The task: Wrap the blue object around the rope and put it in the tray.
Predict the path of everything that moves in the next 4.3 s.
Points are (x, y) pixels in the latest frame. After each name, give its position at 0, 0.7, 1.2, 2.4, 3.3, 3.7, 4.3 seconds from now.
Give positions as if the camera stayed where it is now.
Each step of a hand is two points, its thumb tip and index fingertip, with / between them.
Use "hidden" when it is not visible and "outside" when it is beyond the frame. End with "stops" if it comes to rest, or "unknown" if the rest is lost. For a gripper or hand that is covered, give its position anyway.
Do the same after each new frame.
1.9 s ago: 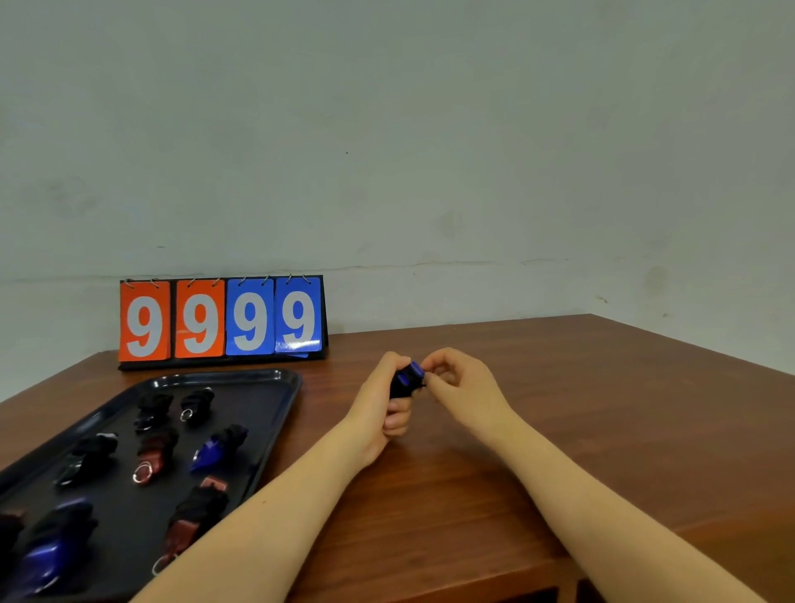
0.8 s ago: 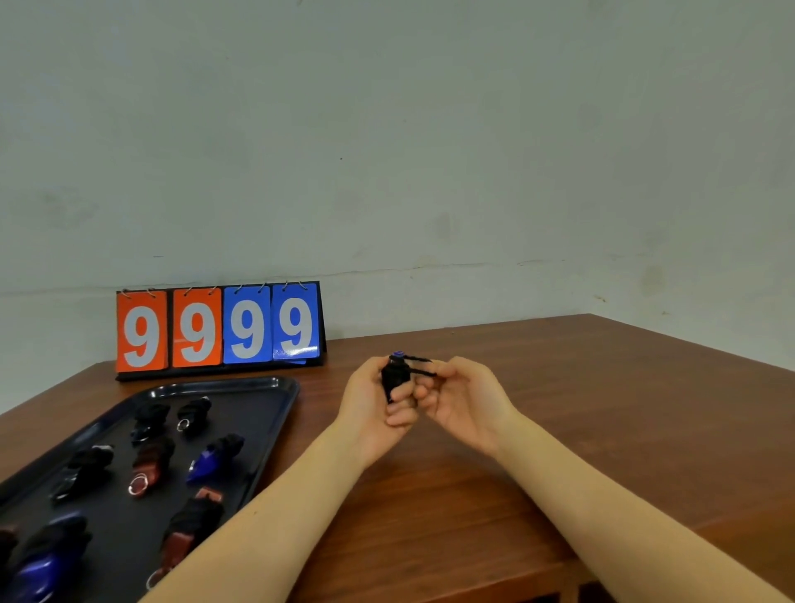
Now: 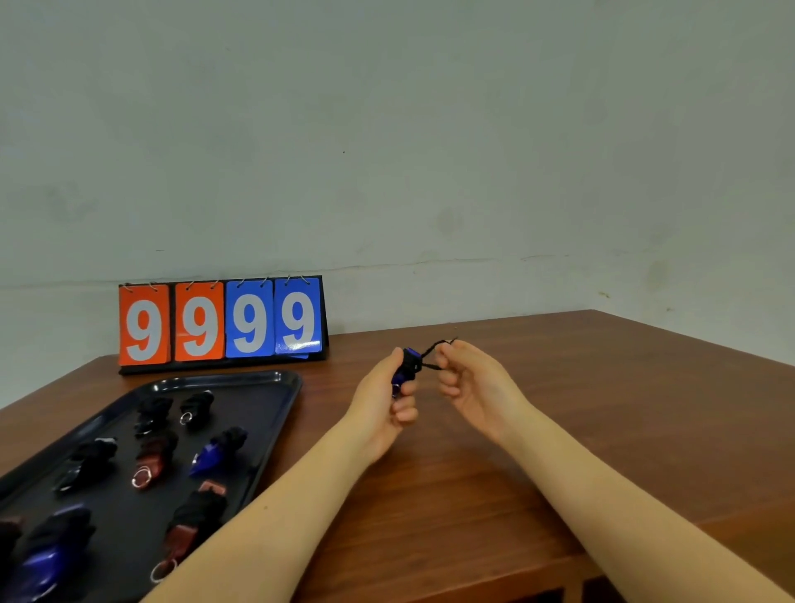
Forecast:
blue whistle with black cord: (405, 370) (416, 382) (416, 376) (402, 366) (389, 361) (403, 372) (418, 385)
left hand: (403, 351)/(418, 359) (408, 368)/(419, 374) (418, 346)/(425, 370) (408, 344)/(424, 360) (383, 336)/(410, 356) (402, 357)/(419, 368) (405, 360)/(418, 371)
right hand: (438, 347)/(440, 353) (427, 359)/(421, 362) (422, 361)/(409, 368) (428, 371)/(419, 368) (437, 349)/(425, 350) (426, 363)/(422, 371) (424, 363)/(414, 373)

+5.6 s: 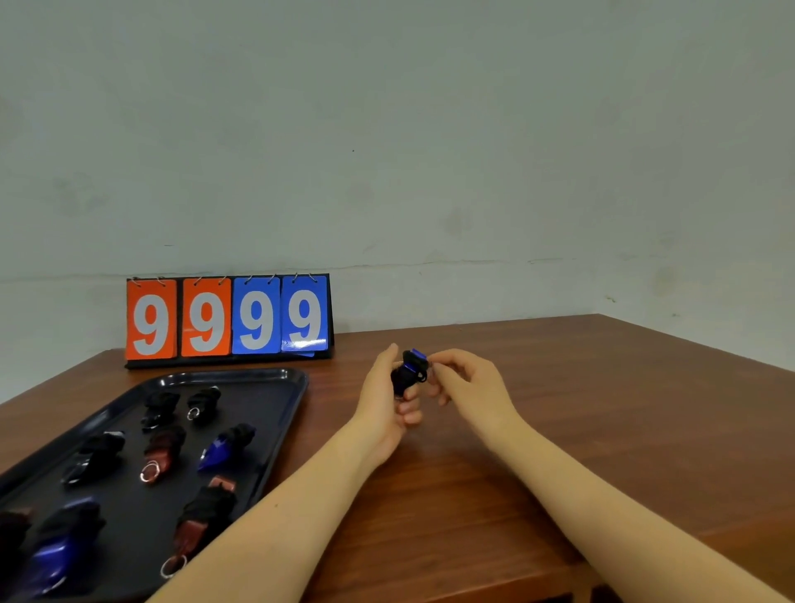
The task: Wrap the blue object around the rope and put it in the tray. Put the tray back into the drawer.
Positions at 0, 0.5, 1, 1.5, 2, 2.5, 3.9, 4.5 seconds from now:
blue whistle with black cord: (409, 372) (406, 373) (425, 370) (413, 417) (263, 403) (250, 403) (136, 461) (157, 442)
black tray of whistles: (150, 469) (150, 469) (150, 469) (150, 469) (150, 469) (150, 469) (154, 522) (195, 507)
left hand: (399, 347)/(426, 364) (400, 357)/(419, 365) (414, 356)/(434, 364) (335, 357)/(344, 351) (11, 448)/outside (24, 453)/outside (75, 567)/outside outside
right hand: (437, 364)/(421, 361) (422, 375)/(409, 372) (430, 360)/(421, 354) (411, 399)/(407, 398) (256, 388)/(268, 382) (243, 384)/(250, 388) (327, 539)/(355, 573) (374, 506)/(403, 535)

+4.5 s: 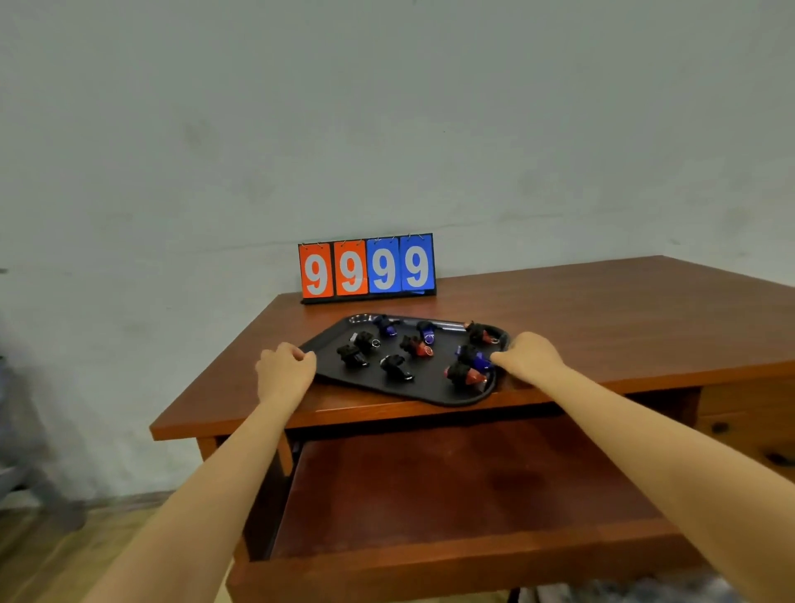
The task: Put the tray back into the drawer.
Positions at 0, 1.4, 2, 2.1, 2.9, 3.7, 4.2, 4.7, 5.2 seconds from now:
blue whistle with black cord: (384, 326) (417, 380) (441, 438) (446, 445) (439, 459) (425, 436) (427, 445) (429, 461) (428, 464)
black tray of whistles: (404, 357) (467, 419) (506, 479) (510, 488) (500, 497) (469, 467) (472, 481) (477, 499) (468, 493)
wooden sliding drawer: (466, 510) (466, 510) (466, 510) (466, 510) (466, 510) (466, 510) (466, 510) (466, 510) (454, 483)
left hand: (310, 351)/(304, 357) (326, 408)/(309, 434) (335, 467)/(319, 506) (338, 477)/(326, 515) (347, 489)/(332, 534) (351, 457)/(340, 461) (350, 496)/(336, 468) (384, 542)/(383, 526) (410, 556)/(390, 533)
right hand: (495, 358)/(514, 365) (605, 391)/(618, 417) (672, 446)/(669, 472) (681, 456)/(683, 483) (641, 455)/(639, 466) (588, 443)/(569, 418) (610, 475)/(583, 445) (616, 519)/(604, 503) (590, 533)/(598, 517)

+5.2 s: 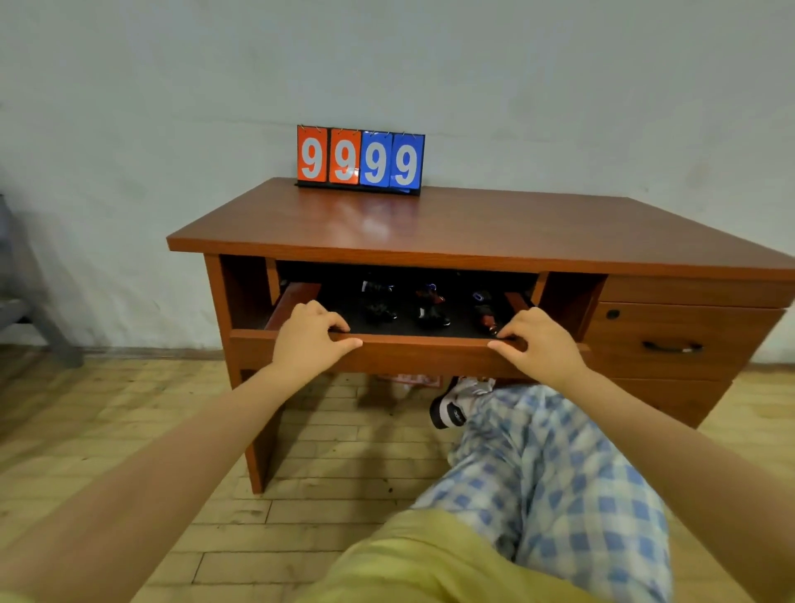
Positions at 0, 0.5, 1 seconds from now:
black tray of whistles: (410, 311) (413, 291) hidden
wooden sliding drawer: (407, 354) (406, 320) (404, 301)
left hand: (361, 339)/(349, 329) (362, 308)/(356, 332) (359, 288)/(359, 308)
right hand: (489, 345)/(499, 340) (481, 310)/(496, 338) (473, 292)/(481, 312)

